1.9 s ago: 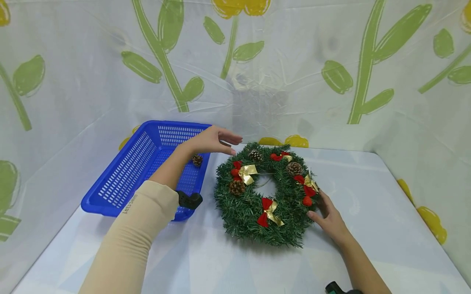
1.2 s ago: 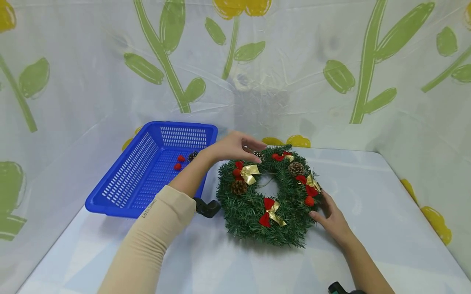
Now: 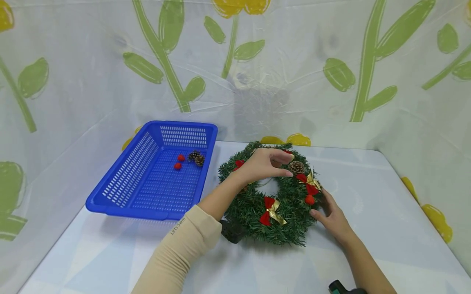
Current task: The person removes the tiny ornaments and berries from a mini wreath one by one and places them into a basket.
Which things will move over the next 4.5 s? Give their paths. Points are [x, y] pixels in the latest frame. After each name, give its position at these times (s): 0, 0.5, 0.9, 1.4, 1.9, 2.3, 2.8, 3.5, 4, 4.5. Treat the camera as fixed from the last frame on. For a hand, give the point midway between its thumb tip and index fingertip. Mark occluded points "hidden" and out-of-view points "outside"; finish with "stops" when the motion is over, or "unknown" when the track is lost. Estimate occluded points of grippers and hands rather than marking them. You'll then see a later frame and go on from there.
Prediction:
small red berry: [310, 199] [310, 199] [310, 199] [310, 199] [310, 199] [309, 198] [309, 198] [309, 194] [309, 191] [305, 186]
left hand: [290, 167] [304, 171] [312, 178] [316, 189] [313, 195] [313, 197] [314, 199] [313, 194] [315, 190] [309, 186]

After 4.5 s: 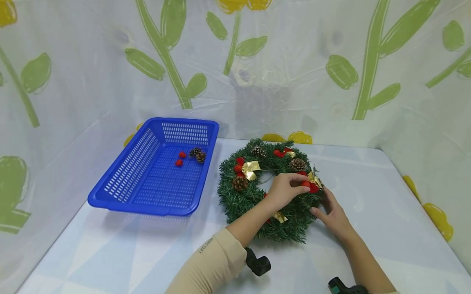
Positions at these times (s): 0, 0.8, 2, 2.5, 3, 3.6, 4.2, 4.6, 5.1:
small red berry: [306, 185] [298, 179] [273, 161] [267, 158] [258, 152] [248, 148] [232, 138] [217, 136] [198, 139]
left hand: [310, 185] [301, 180] [274, 160] [269, 157] [259, 152] [249, 148] [232, 137] [217, 135] [196, 139]

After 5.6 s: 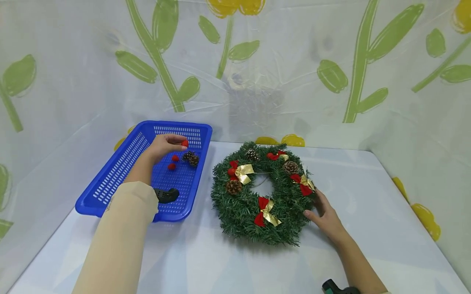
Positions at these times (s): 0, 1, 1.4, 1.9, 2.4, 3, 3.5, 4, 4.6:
small red berry: [185, 143] [185, 162] [187, 168] [193, 171] stops
left hand: [183, 145] [183, 164] [185, 169] [186, 166] [188, 155] [191, 145] [199, 141] [211, 143] [215, 143]

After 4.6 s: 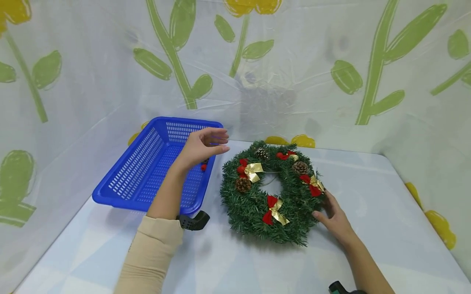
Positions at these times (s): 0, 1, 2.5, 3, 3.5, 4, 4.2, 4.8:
brown pine cone: [243, 185] [243, 185] [243, 185] [242, 183] [241, 180] [241, 178] [244, 177] [247, 165]
left hand: [226, 140] [239, 160] [248, 184] [248, 183] [249, 179] [249, 177] [252, 176] [257, 166]

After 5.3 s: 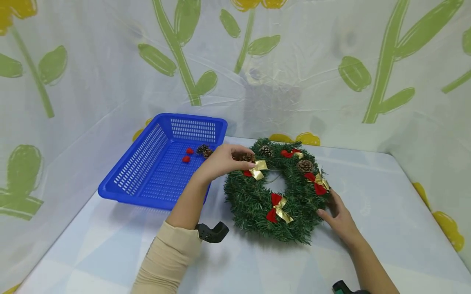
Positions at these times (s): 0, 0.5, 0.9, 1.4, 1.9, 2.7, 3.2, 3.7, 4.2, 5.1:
brown pine cone: [247, 158] [238, 157] [227, 154] [211, 150] [198, 145] [193, 150] [193, 160] [196, 162] stops
left hand: [254, 161] [242, 160] [230, 156] [213, 152] [199, 148] [193, 150] [193, 161] [195, 161] [196, 151] [205, 133]

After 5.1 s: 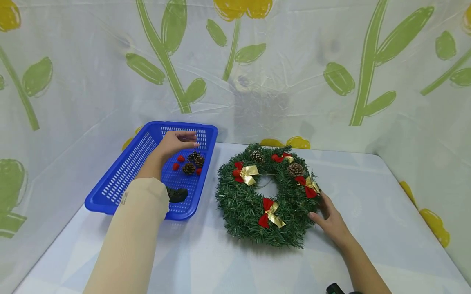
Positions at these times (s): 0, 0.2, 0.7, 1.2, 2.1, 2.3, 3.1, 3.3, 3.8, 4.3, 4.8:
small red berry: [236, 173] [236, 173] [236, 173] [236, 173] [236, 173] [236, 173] [236, 172] [238, 171] [240, 168] [240, 163] [237, 156]
left hand: [195, 139] [201, 136] [212, 128] [228, 137] [242, 167] [241, 170] [237, 175] [238, 175] [241, 171] [241, 165] [237, 157]

